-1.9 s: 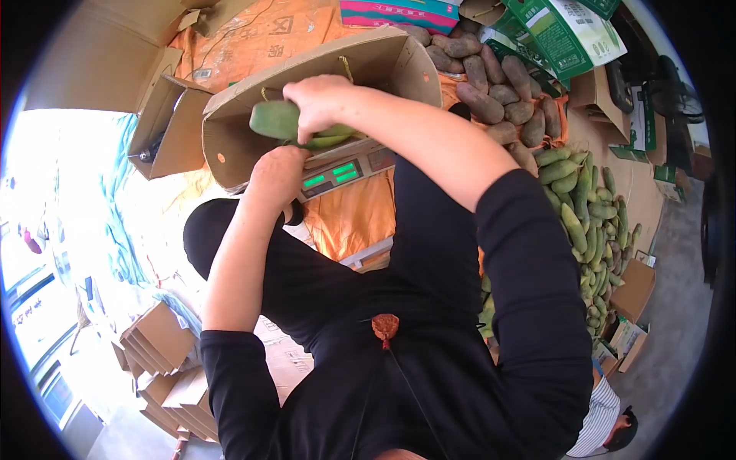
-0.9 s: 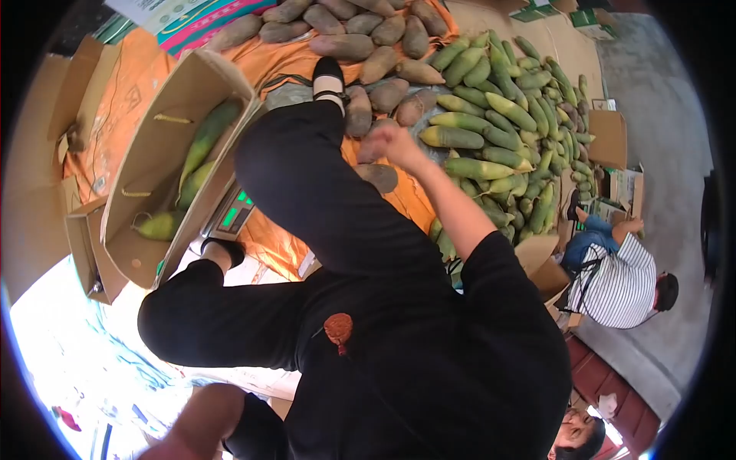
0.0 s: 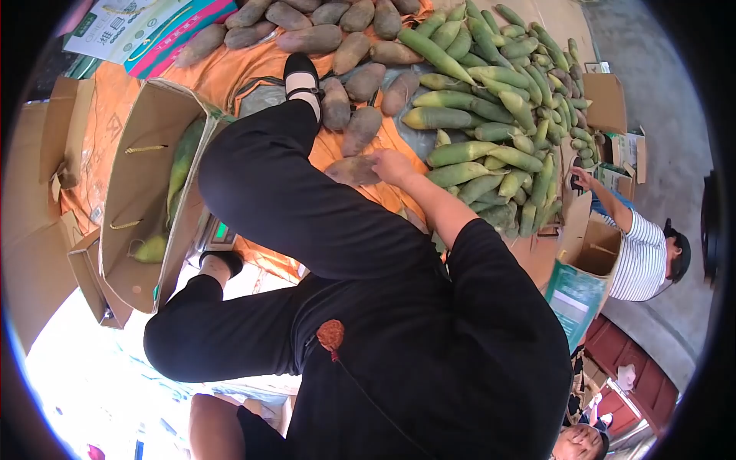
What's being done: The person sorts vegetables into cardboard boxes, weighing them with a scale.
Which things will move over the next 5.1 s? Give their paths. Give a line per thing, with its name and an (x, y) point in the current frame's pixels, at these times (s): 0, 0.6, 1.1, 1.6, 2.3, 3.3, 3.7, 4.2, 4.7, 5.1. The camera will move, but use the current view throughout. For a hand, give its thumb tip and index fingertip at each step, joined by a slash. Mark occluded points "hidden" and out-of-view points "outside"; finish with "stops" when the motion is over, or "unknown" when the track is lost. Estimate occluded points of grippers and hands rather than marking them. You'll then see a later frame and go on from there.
long green radish: (460, 153) (460, 153) (460, 153) (407, 124) (166, 150) (204, 156) stops
large long green radish: hidden hidden hidden hidden hidden (461, 146) (440, 145) (426, 155) (255, 41) (157, 158)

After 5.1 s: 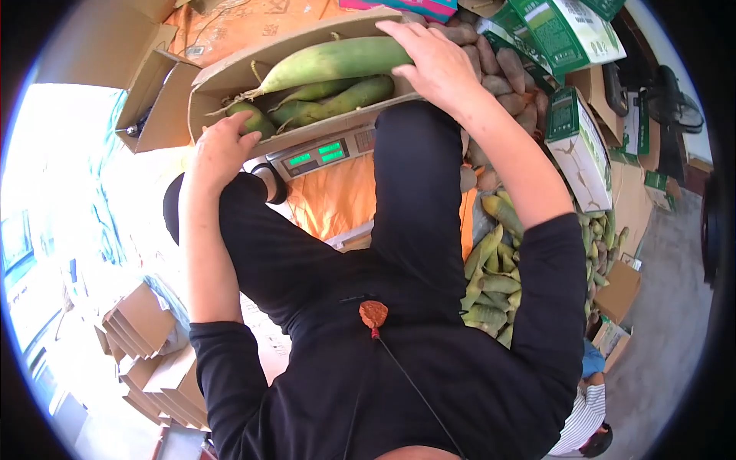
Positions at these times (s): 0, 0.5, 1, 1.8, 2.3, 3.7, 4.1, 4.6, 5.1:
large long green radish: (333, 62) (340, 81) stops
pale green radish: hidden hidden hidden (468, 282) (521, 127) (321, 111) stops
left hand: (253, 135)/(246, 116) (253, 134)/(252, 113) (251, 127)/(249, 109) (258, 135)/(254, 133) (259, 140)/(254, 140) (267, 145)/(264, 131) (269, 143)/(267, 131) (271, 140)/(267, 126) (279, 141)/(270, 126)
right hand: (406, 66)/(390, 26) (495, 176)/(499, 168) (473, 265)/(483, 260) (469, 251)/(469, 258) (577, 160)/(559, 164) (446, 225)/(444, 224) (441, 241)/(440, 241) (517, 258)/(521, 251) (528, 253)/(527, 254)

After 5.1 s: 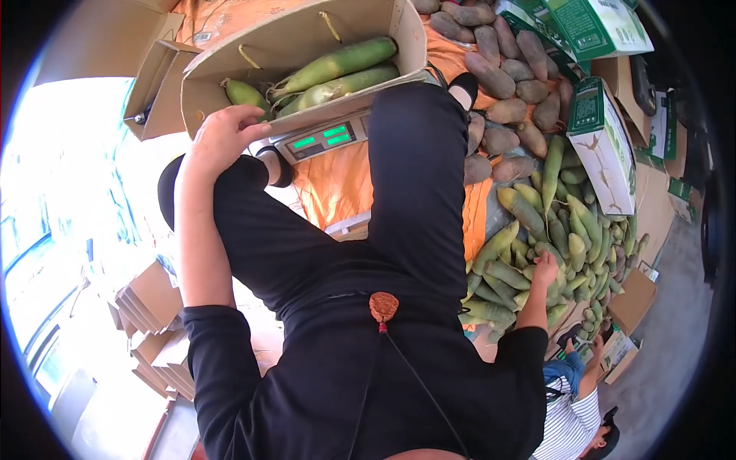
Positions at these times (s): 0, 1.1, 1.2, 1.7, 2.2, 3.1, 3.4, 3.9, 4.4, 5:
tapered green radish: (549, 254) (311, 53) stops
thick yellow-tipped green radish: (522, 213) (522, 213) (522, 213) (522, 213) (522, 213) (522, 213) (522, 213) (522, 213) (506, 206) (514, 164)
left hand: (263, 129)/(256, 114) (248, 137)/(245, 121) (246, 136)/(244, 119) (241, 119)/(237, 103) (221, 104)/(212, 80) (232, 105)/(230, 85) (232, 104)/(230, 86) (227, 102)/(224, 84) stops
right hand: (542, 253)/(540, 254) outside outside (433, 18)/(433, 11) (416, 19)/(422, 11) (491, 178)/(491, 174) (461, 221)/(464, 219) (521, 213)/(529, 200) (512, 221)/(521, 202) (505, 180)/(517, 161)

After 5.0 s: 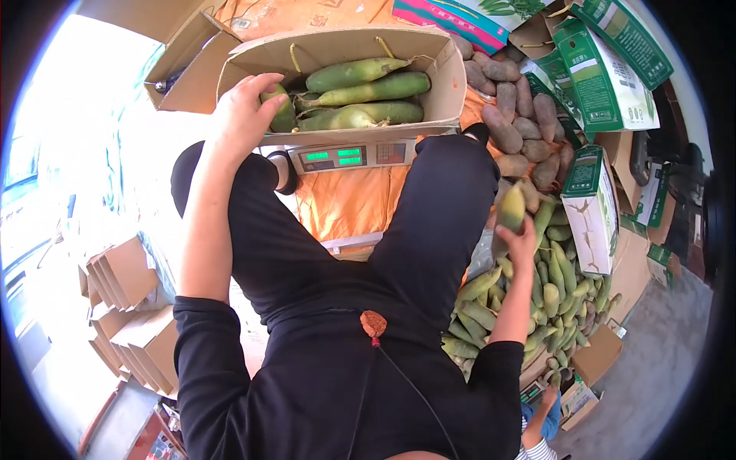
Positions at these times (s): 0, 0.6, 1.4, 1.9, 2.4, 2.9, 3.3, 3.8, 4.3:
cardboard box with rope handles: (343, 85) (343, 85) (343, 85) (340, 88) (338, 86) (334, 80) (280, 60) (167, 190) (223, 312)
thick yellow-tipped green radish: (509, 216) (333, 76) (336, 97) stops
left hand: (280, 96)/(277, 77) (258, 86)/(254, 69) (233, 81)/(229, 63) (211, 78)/(203, 58) (228, 93)/(232, 91) (229, 88)/(228, 94) (175, 97)/(174, 105) (125, 246)/(128, 249) (185, 322)/(189, 323)
right hand: (500, 229)/(514, 213) (363, 97)/(357, 59) (459, 65)/(465, 60) (450, 74)/(456, 69) (446, 74)/(449, 71) (445, 62)/(445, 60) (394, 21)/(395, 13) (194, 150)/(204, 120) (229, 290)/(238, 278)

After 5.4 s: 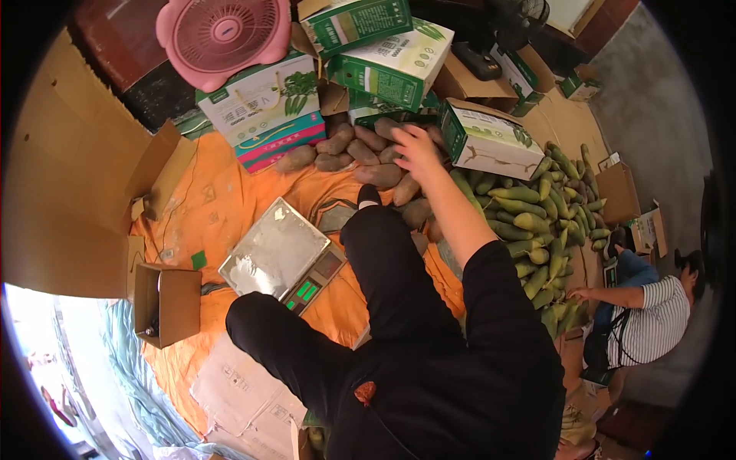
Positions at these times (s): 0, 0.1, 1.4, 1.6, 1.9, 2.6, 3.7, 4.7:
green and white cardboard box: (490, 139) (490, 139) (494, 145) (495, 151) (486, 186) (455, 193) (214, 227) (248, 255)

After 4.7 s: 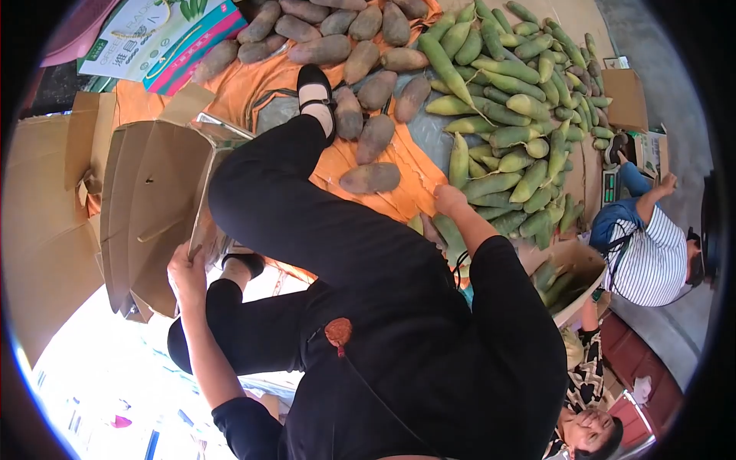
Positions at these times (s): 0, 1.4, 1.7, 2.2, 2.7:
green radish: (449, 228) (119, 202) hidden hidden hidden
right hand: (434, 202)/(434, 194) (94, 182)/(97, 185) (167, 225)/(168, 216) (326, 131)/(324, 126) (421, 161)/(427, 154)

